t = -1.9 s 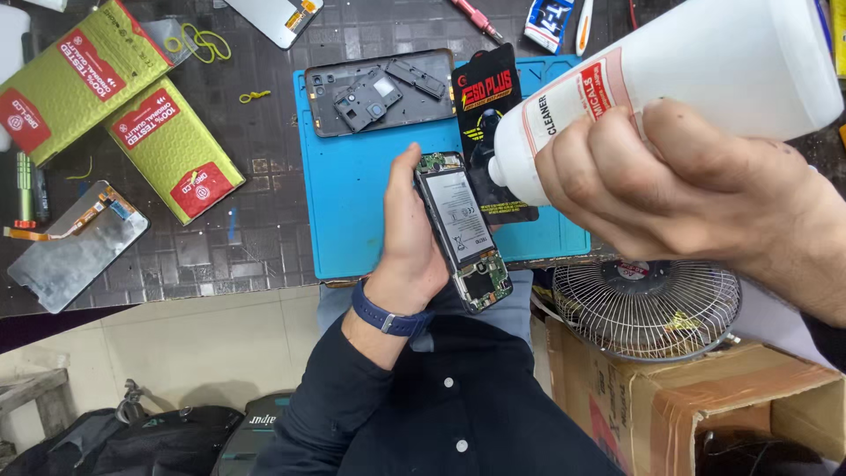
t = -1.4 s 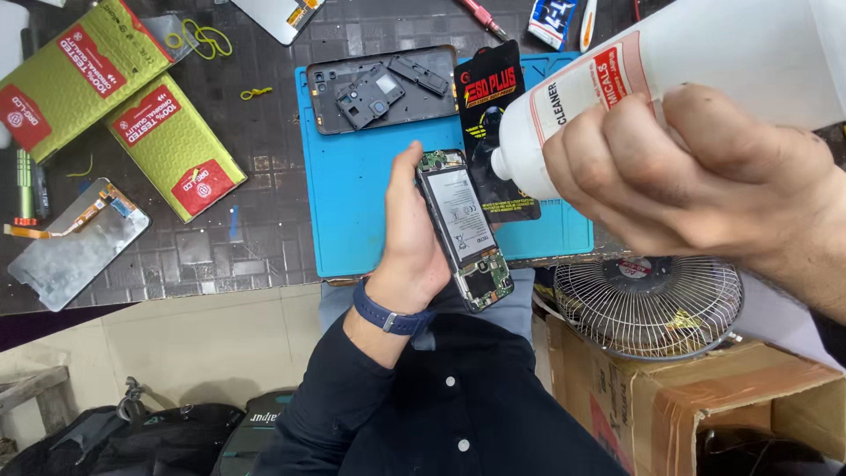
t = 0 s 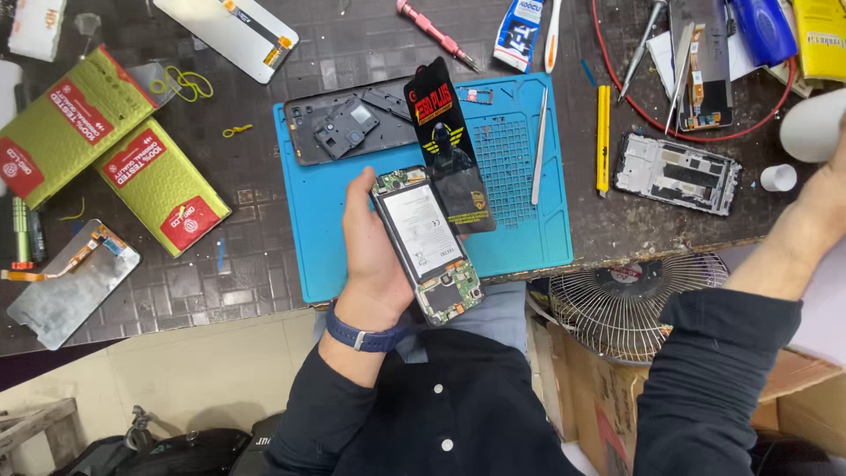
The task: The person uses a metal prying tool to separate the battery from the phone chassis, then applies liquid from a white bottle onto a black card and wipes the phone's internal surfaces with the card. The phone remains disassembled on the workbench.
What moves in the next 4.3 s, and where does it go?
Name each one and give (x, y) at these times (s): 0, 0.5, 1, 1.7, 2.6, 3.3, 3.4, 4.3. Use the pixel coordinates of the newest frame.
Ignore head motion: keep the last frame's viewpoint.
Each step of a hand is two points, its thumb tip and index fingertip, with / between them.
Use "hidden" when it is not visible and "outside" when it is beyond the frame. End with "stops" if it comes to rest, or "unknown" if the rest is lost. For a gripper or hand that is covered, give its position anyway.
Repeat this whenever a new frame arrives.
white cleaner bottle: (814, 128) (743, 131) stops
black ESD Plus card: (449, 145) (478, 173) (490, 187) (486, 184) (471, 210) (472, 210) (477, 209) (469, 249)
opened phone with battery: (426, 245) (430, 253) (435, 258) (442, 258) (441, 259) (442, 257) (442, 255) (433, 259)
left hand: (367, 168)/(440, 173) (386, 173)/(448, 166) (399, 180)/(446, 181) (405, 179)/(453, 184) (409, 183)/(452, 189) (399, 185)/(440, 187) (395, 185)/(436, 185) (388, 185)/(437, 189)
right hand: (843, 134)/outside (656, 215)/(691, 168) (478, 232)/(481, 240) (477, 229)/(489, 238) (468, 233)/(469, 231) (467, 229)/(469, 233) (468, 230)/(472, 238) (472, 265)/(473, 261)

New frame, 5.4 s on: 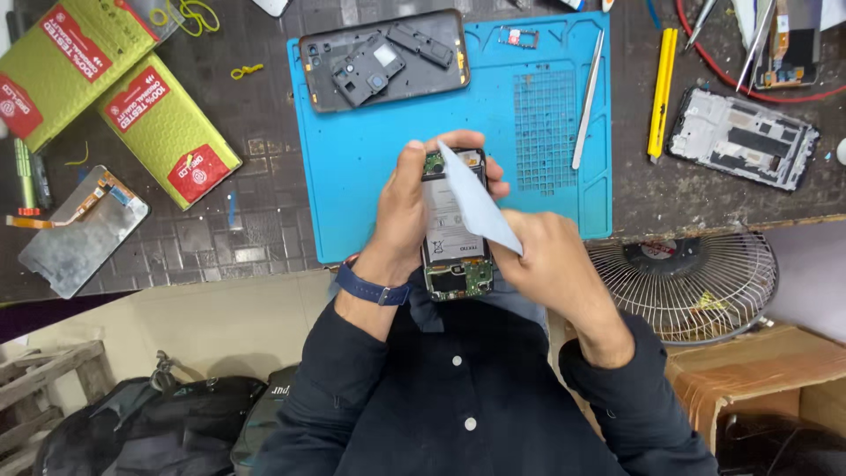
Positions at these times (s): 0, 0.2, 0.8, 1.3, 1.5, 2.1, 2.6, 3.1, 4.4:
black ESD Plus card: (476, 201) (479, 187) (508, 150) (546, 141) (544, 147) (536, 158) (511, 170) (489, 179) (575, 158)
opened phone with battery: (456, 227) (455, 227) (458, 224) (462, 227) (463, 226) (457, 227) (458, 229) (456, 230) (479, 181)
left hand: (412, 136)/(479, 141) (414, 138)/(484, 143) (424, 137)/(486, 140) (427, 147)/(491, 151) (425, 150)/(483, 161) (432, 143)/(494, 164) (443, 148)/(493, 166) (447, 146)/(501, 164) (420, 142)/(426, 104)
right hand: (494, 232)/(498, 236) (491, 220)/(499, 231) (493, 192)/(498, 205) (513, 178)/(516, 160) (510, 177)/(514, 163) (502, 173)/(500, 173) (494, 178)/(494, 171) (491, 179)/(496, 171) (524, 199)/(550, 179)

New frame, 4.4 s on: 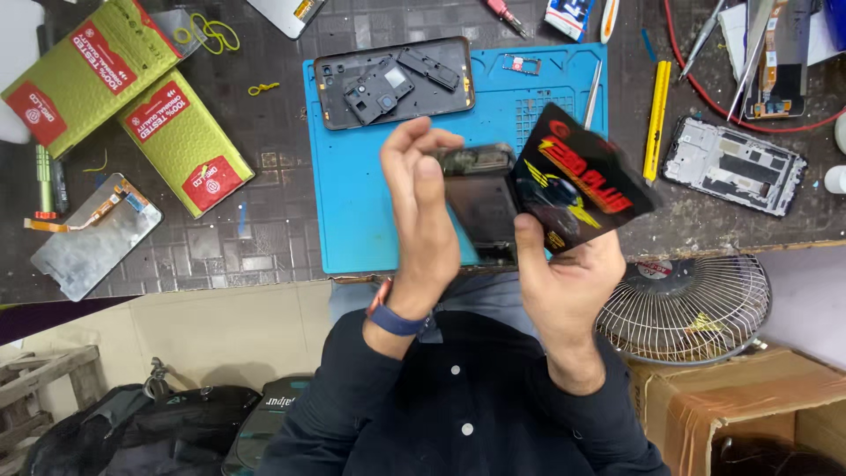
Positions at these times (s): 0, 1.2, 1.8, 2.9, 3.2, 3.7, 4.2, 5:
black ESD Plus card: (571, 181) (500, 183) (490, 141) (671, 78) stops
opened phone with battery: (481, 201) (467, 175) (458, 185) (469, 198) (472, 199) (470, 199) (469, 202) (474, 197)
metal prying tool: (591, 111) (591, 111) (591, 111) (591, 111) (580, 111) (554, 247) (487, 240) (488, 262)
left hand: (427, 164)/(433, 129) (477, 188)/(457, 141) (471, 175)/(454, 122) (453, 176)/(440, 137) (453, 176)/(437, 140) (456, 179)/(438, 143) (458, 180)/(440, 145) (462, 182)/(447, 153)
right hand: (523, 218)/(548, 200) (490, 213)/(514, 197) (504, 208)/(527, 195) (611, 132)/(667, 111) (582, 122)/(603, 100) (541, 243)/(595, 240) (475, 234)/(498, 242) (471, 239)/(489, 250)

